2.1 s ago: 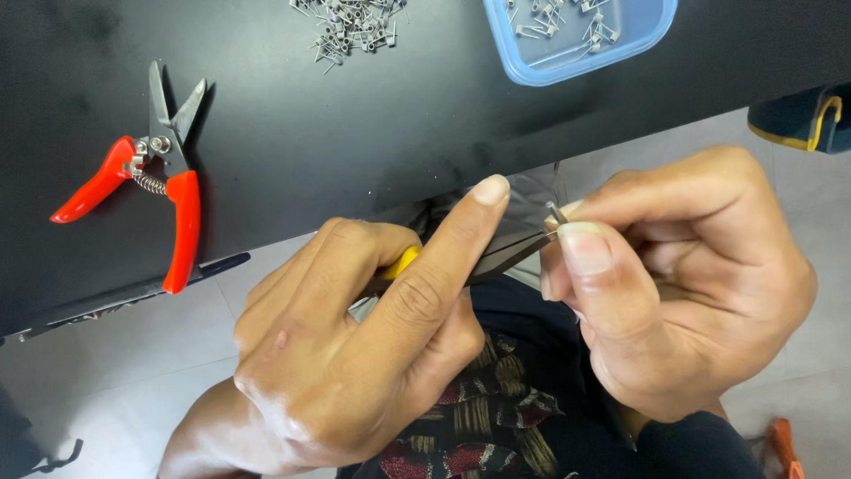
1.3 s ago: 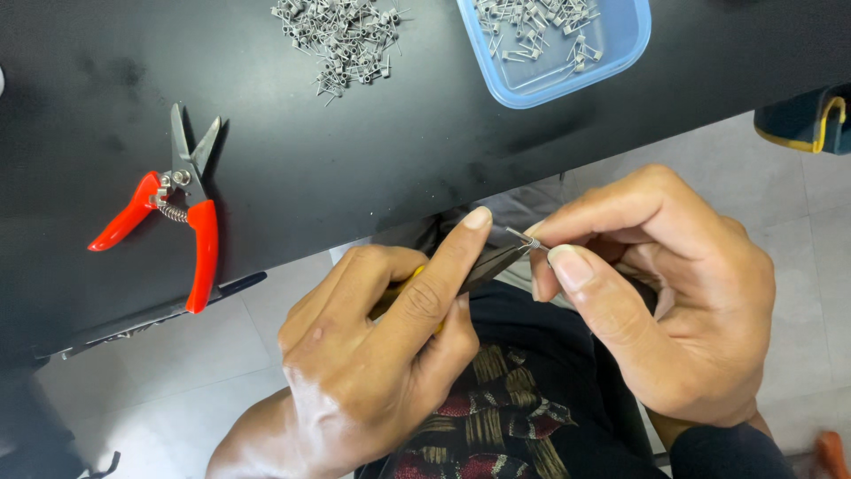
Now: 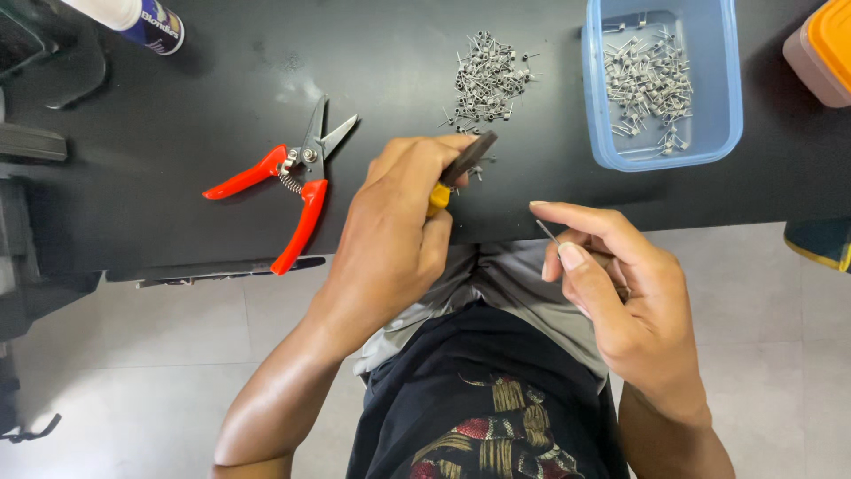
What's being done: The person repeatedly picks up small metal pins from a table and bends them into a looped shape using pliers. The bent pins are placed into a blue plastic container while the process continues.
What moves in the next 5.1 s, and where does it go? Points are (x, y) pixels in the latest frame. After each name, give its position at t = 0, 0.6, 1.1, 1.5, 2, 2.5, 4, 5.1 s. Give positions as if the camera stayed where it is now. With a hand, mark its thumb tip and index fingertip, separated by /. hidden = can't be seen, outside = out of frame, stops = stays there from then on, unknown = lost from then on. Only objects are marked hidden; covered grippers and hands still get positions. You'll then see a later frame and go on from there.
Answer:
yellow-handled pliers: (444, 186) (399, 229) (423, 275) (456, 269) (486, 288) (487, 301) (490, 276) (394, 189)
black-handled metal rod tool: (561, 249) (507, 253) (509, 285) (557, 236) (570, 250) (594, 290) (607, 255) (534, 222)
bunch of coiled metal pins: (473, 165) (447, 186) stops
coiled metal pin: hidden hidden (489, 272) (541, 223) (559, 237) (582, 271) (597, 250) hidden
left hand: (419, 224)/(466, 165) (424, 218)/(424, 210) (474, 272)/(478, 265) (477, 270)/(489, 212) (494, 276)/(517, 226) (506, 289)/(534, 250) (468, 257)/(534, 224) (408, 176)/(403, 175)
right hand: (566, 251)/(539, 212) (505, 252)/(483, 232) (506, 273)/(488, 254) (544, 224)/(554, 215) (568, 242)/(573, 226) (598, 267)/(588, 269) (613, 239)/(627, 240) (536, 219)/(518, 184)

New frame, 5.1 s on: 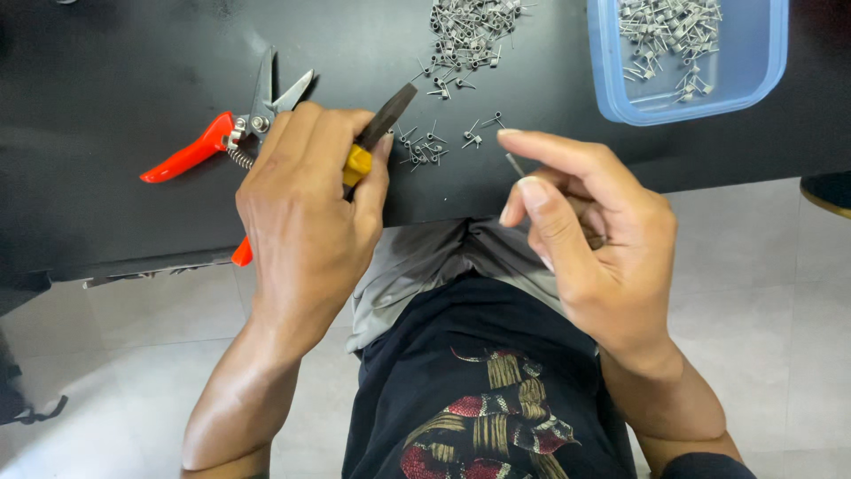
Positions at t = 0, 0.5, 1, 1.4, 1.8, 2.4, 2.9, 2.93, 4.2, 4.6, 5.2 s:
yellow-handled pliers: (362, 154) (350, 152) (362, 180) (418, 218) (451, 247) (467, 283) (449, 272) (447, 272) (474, 272) (445, 261) (386, 156)
black-handled metal rod tool: (529, 186) (489, 193) (482, 199) (531, 204) (570, 201) (587, 245) (603, 228) (602, 230) (608, 237) (654, 210) (544, 173)
coiled metal pin: hidden (392, 133) (432, 158) (508, 185) (544, 184) (583, 221) (598, 201) (597, 203) (597, 232) (638, 210) hidden
left hand: (377, 137)/(371, 137) (374, 128)/(364, 138) (416, 164)/(417, 164) (463, 206)/(459, 167) (456, 228)/(487, 169) (472, 252)/(512, 205) (456, 248)/(501, 201) (456, 247)/(502, 201) (455, 240)/(525, 196) (447, 240)/(485, 184) (391, 149)/(394, 144)
right hand: (532, 183)/(509, 140) (490, 187)/(460, 155) (479, 195)/(465, 190) (512, 193)/(522, 177) (547, 195)/(575, 171) (602, 227)/(604, 211) (635, 213)/(615, 200) (633, 216)/(616, 203) (617, 222)/(614, 222) (673, 192)/(674, 213) (547, 172)/(526, 126)

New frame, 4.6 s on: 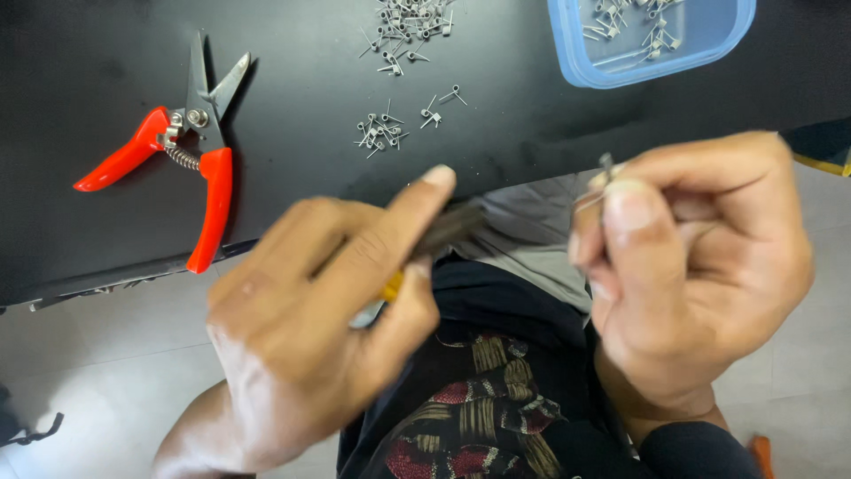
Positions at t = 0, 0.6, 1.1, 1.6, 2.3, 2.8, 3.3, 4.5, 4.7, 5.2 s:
yellow-handled pliers: (399, 263) (336, 152) (331, 272) (403, 240) (424, 278) (410, 279) (432, 266) (377, 240) (337, 178) (332, 215)
black-handled metal rod tool: (612, 194) (500, 161) (472, 235) (528, 185) (548, 235) (560, 214) (554, 233) (655, 170) (675, 106) (448, 226)
coiled metal pin: hidden hidden (425, 214) (508, 173) (537, 208) (553, 181) (548, 208) (651, 143) hidden hidden
left hand: (403, 239)/(432, 179) (342, 144)/(342, 139) (407, 235)/(399, 217) (429, 223)/(446, 155) (438, 249)/(466, 200) (429, 254)/(455, 203) (441, 227)/(485, 183) (389, 213)/(406, 158) (349, 157)/(348, 154) (398, 200)/(395, 196)
right hand: (629, 174)/(634, 195) (501, 159)/(478, 110) (484, 229)/(433, 194) (516, 169)/(535, 159) (559, 209)/(555, 203) (585, 201)/(564, 183) (567, 222)/(571, 214) (688, 129)/(678, 149) (694, 76)/outside (442, 210)/(440, 210)

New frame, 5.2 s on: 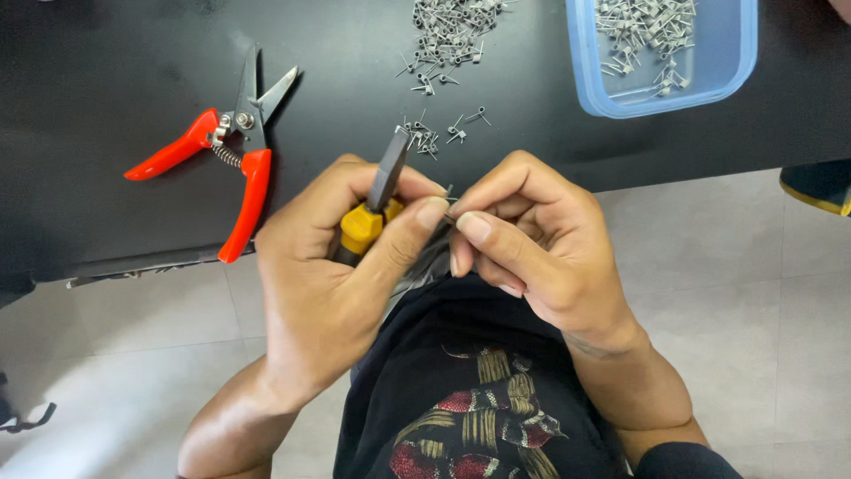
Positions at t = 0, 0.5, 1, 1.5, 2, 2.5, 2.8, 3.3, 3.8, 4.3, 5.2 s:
yellow-handled pliers: (371, 216) (433, 241) (451, 266) (448, 278) (455, 262) (462, 282) (453, 260) (437, 270) (448, 156) (440, 155) (410, 135)
black-handled metal rod tool: (472, 233) (543, 199) (558, 204) (576, 254) (570, 239) (594, 254) (587, 241) (612, 239) (604, 169) (544, 183) (531, 185)
coiled metal pin: (449, 201) (518, 182) (543, 193) (562, 230) (565, 217) (586, 230) (579, 222) (595, 237) hidden hidden hidden
left hand: (431, 205)/(429, 202) (459, 228)/(475, 167) (460, 245)/(486, 188) (464, 254)/(504, 212) (461, 238)/(505, 200) (472, 254)/(525, 221) (453, 232)/(507, 195) (442, 236)/(489, 194) (426, 148)/(445, 137) (429, 157)/(444, 134) (373, 95)/(400, 104)
right hand: (469, 218)/(466, 218) (526, 183)/(542, 174) (558, 207)/(560, 180) (583, 223)/(575, 229) (593, 231)/(591, 217) (603, 219)/(584, 238) (593, 207)/(583, 220) (629, 219)/(633, 222) (611, 165)/(604, 116) (547, 179)/(523, 147) (536, 180)/(509, 153)

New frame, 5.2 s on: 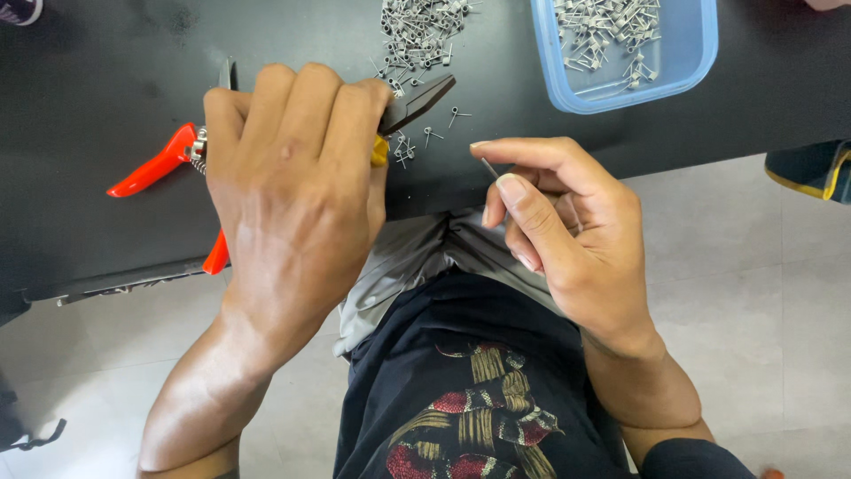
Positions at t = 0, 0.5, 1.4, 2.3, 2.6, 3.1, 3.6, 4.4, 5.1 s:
yellow-handled pliers: (380, 141) (397, 207) (445, 260) (435, 265) (452, 254) (452, 261) (441, 260) (419, 184) (456, 268)
black-handled metal rod tool: (504, 185) (505, 225) (550, 199) (571, 224) (567, 235) (583, 242) (597, 231) (513, 189) (539, 216)
coiled metal pin: hidden (482, 204) (536, 190) (566, 201) (563, 213) (576, 221) (582, 233) hidden hidden
coiled metal pin: (429, 133) (429, 133) (429, 133) (429, 133) (429, 133) (429, 133) (429, 133) (485, 166) (518, 191)
left hand: (341, 103)/(369, 112) (465, 209)/(470, 205) (458, 241)/(484, 183) (438, 242)/(484, 197) (446, 230)/(505, 189) (433, 230)/(506, 200) (414, 234)/(498, 198) (474, 164)/(469, 165) (483, 204)/(496, 175)
right hand: (507, 180)/(482, 155) (509, 217)/(503, 204) (550, 199)/(551, 177) (594, 217)/(587, 202) (588, 217)/(584, 208) (590, 206)/(568, 230) (611, 214)/(623, 215) (512, 185)/(494, 165) (540, 214)/(520, 163)

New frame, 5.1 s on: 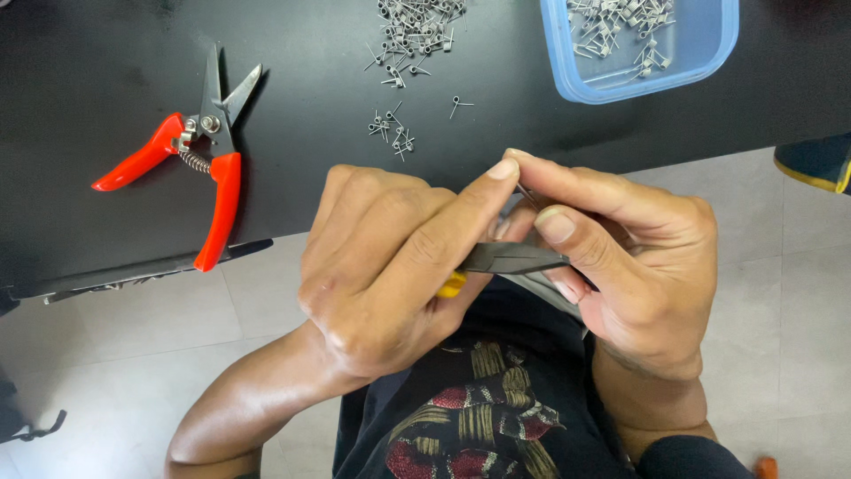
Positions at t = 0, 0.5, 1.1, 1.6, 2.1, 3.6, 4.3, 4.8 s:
yellow-handled pliers: (456, 270) (441, 226) (470, 255) (460, 270) (455, 251) (438, 225) (435, 176) (483, 273)
black-handled metal rod tool: (543, 214) (589, 180) (593, 195) (603, 250) (603, 220) (638, 184) (537, 182) (547, 212)
coiled metal pin: (521, 189) (576, 161) (579, 182) (594, 225) (600, 193) (628, 177) hidden hidden
coiled metal pin: (456, 102) (456, 102) (456, 102) (456, 102) (456, 102) (456, 102) (488, 146) (516, 184)
left hand: (485, 202)/(499, 172) (484, 210)/(488, 138) (482, 234)/(515, 174) (492, 254)/(531, 200) (457, 232)/(505, 189) (450, 198)/(470, 143) (494, 135)/(482, 137) (486, 224)/(534, 179)
right hand: (544, 212)/(522, 158) (585, 163)/(585, 147) (590, 190)/(590, 164) (615, 219)/(603, 228) (630, 209)/(626, 191) (658, 164)/(654, 186) (549, 175)/(512, 136) (553, 208)/(520, 181)

